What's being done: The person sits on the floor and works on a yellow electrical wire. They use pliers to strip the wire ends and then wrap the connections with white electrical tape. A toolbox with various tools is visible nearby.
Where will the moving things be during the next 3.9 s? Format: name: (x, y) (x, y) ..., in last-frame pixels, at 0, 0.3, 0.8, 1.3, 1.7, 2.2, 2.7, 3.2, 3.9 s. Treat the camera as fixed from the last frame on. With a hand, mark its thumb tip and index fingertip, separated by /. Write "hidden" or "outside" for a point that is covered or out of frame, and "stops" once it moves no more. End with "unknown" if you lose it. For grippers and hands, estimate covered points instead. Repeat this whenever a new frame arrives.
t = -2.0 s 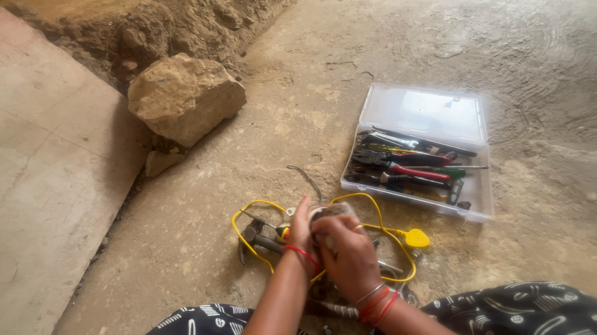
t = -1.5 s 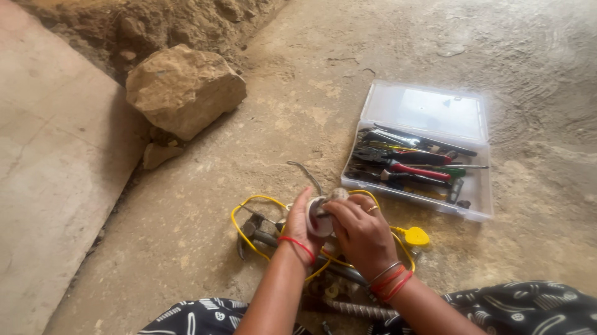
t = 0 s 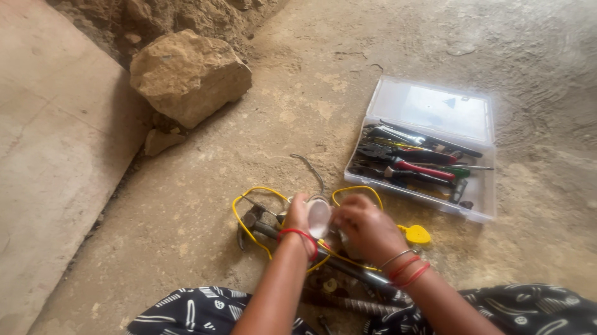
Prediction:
white plastic bulb holder with red rim: (318, 218) (320, 221) (316, 219) (323, 217) (310, 210) (327, 211) (330, 213) (328, 210) (311, 208)
brown patterned cloth rag: (347, 240) (337, 242) (341, 241) (331, 242) (340, 230) (340, 231) (328, 234) (336, 250) (343, 226)
left hand: (305, 195)/(325, 202) (310, 195)/(323, 199) (307, 192)/(324, 201) (309, 189)/(326, 200) (280, 184)/(308, 187) (307, 188)/(336, 196) (328, 194)/(334, 195) (325, 188)/(332, 189) (296, 177)/(311, 189)
right hand: (337, 222)/(335, 221) (334, 217)/(333, 211) (338, 220)/(340, 217) (328, 236)/(328, 231) (337, 212)/(336, 207) (338, 216)/(341, 208) (328, 230)/(328, 227) (335, 221)/(328, 211) (351, 202)/(338, 195)

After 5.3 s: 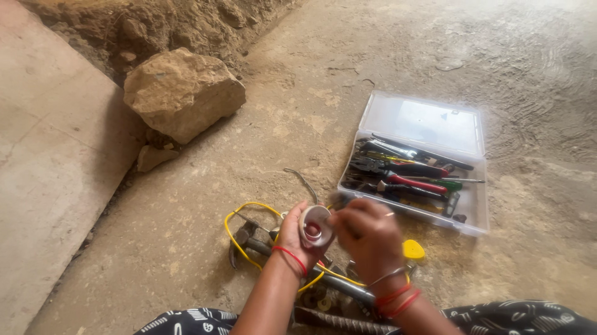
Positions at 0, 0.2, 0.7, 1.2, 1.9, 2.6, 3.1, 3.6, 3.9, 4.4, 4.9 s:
white plastic bulb holder with red rim: (315, 226) (316, 231) (304, 230) (323, 230) (330, 235) (340, 227) (338, 219) (345, 218) (339, 218) (347, 216) (330, 222)
brown patterned cloth rag: (341, 205) (330, 212) (328, 218) (343, 245) (359, 230) (354, 250) (349, 247) (356, 245) (360, 245) (366, 247) (347, 200)
left hand: (303, 202)/(320, 205) (313, 205)/(326, 212) (290, 207)/(302, 209) (297, 205)/(321, 205) (321, 205)/(335, 214) (334, 226)/(338, 223) (331, 220)/(336, 215) (334, 220)/(340, 213) (333, 219)/(338, 213) (344, 223)/(354, 210) (347, 234)/(337, 220)
right hand: (335, 222)/(341, 220) (316, 238)/(319, 235) (330, 230)/(327, 227) (340, 220)/(343, 213) (347, 216)/(351, 206) (349, 206)/(344, 202) (352, 205)/(347, 199) (363, 204)/(356, 198) (350, 219)/(348, 204) (365, 203)/(354, 202) (338, 212)/(337, 207)

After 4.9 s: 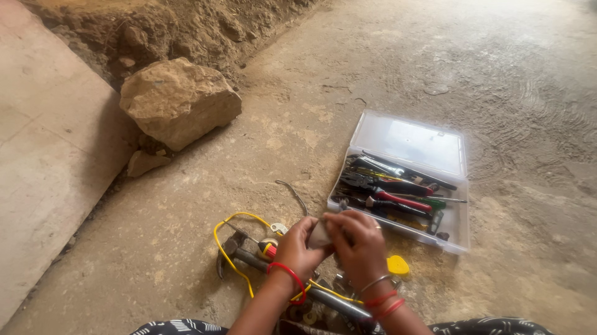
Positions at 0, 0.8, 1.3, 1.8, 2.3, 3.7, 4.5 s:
brown patterned cloth rag: (338, 212) (345, 244) (349, 262) (340, 260) (345, 246) (340, 237) (327, 263)
left hand: (337, 246)/(327, 231) (341, 245)/(331, 227) (337, 247)/(333, 226) (324, 223)/(334, 225) (306, 219)/(322, 220) (311, 211)/(315, 219) (310, 217)/(318, 217)
right hand: (330, 224)/(328, 219) (330, 222)/(332, 216) (352, 217)/(340, 217) (337, 217)/(336, 213) (341, 215)/(340, 214) (323, 242)/(326, 229) (324, 246)/(321, 232)

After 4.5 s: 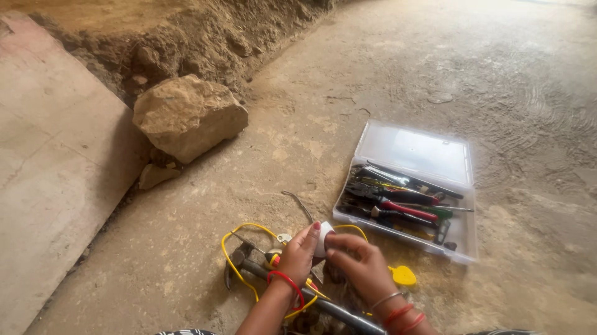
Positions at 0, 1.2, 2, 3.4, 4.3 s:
white plastic bulb holder with red rim: (324, 239) (338, 234) (335, 239) (469, 224) (461, 222)
brown patterned cloth rag: (334, 270) (350, 228) (351, 254) (476, 251) (474, 251)
left hand: (316, 224)/(324, 224) (356, 268)/(337, 205) (316, 217)/(334, 227) (345, 233)/(343, 215) (336, 227)/(332, 208)
right hand: (330, 253)/(327, 239) (338, 242)/(346, 234) (332, 263)/(337, 219) (472, 232)/(466, 213) (464, 231)/(477, 221)

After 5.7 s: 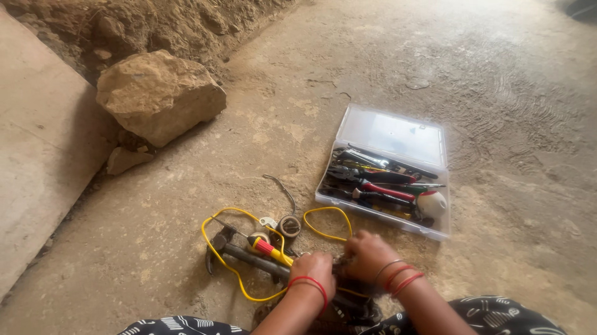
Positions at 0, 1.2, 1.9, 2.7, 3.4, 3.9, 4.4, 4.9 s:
brown patterned cloth rag: (347, 270) (332, 233) (320, 248) (308, 250) (323, 248) (323, 244) (309, 241) (314, 246)
left hand: (328, 276)/(326, 267) (289, 207)/(297, 209) (293, 212)/(303, 214) (287, 208)/(301, 204) (289, 204)/(311, 205) (298, 204)/(310, 202) (283, 201)/(314, 211) (293, 217)/(312, 218)
right hand: (347, 267)/(348, 255) (324, 223)/(317, 207) (311, 225)/(310, 221) (302, 237)/(302, 231) (316, 217)/(314, 212) (315, 215)/(317, 211) (308, 222)/(305, 215) (304, 232)/(303, 218)

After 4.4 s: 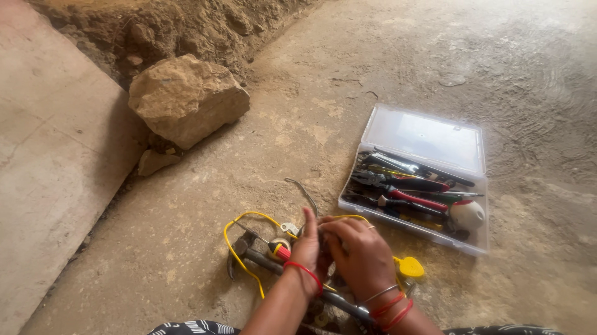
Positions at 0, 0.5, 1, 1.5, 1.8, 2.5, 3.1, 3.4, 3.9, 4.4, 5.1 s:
brown patterned cloth rag: (328, 256) (334, 260) (340, 265) (336, 267) (337, 268) (339, 269) (344, 268) (354, 272) (346, 269) (350, 264) (351, 267)
small dark metal fitting: (321, 234) (314, 232) (315, 234) (317, 235) (317, 235) (322, 233) (330, 234) (331, 226) (325, 232) (330, 227) (330, 230)
left hand: (302, 209)/(335, 220) (313, 225)/(333, 228) (308, 222)/(320, 223) (306, 230)/(323, 230) (308, 226)/(330, 225) (316, 218)/(321, 219) (324, 223)/(329, 223) (328, 218)/(330, 214) (327, 225)/(331, 220) (334, 226)/(337, 215) (325, 221)/(331, 219)
right hand: (328, 235)/(325, 228) (323, 246)/(322, 230) (330, 233)/(329, 226) (330, 235)/(328, 231) (327, 239)/(326, 233) (329, 236)/(328, 230) (337, 231)/(340, 228) (348, 228)/(343, 225) (335, 238)/(338, 231) (342, 230)/(346, 225) (338, 233)/(338, 228)

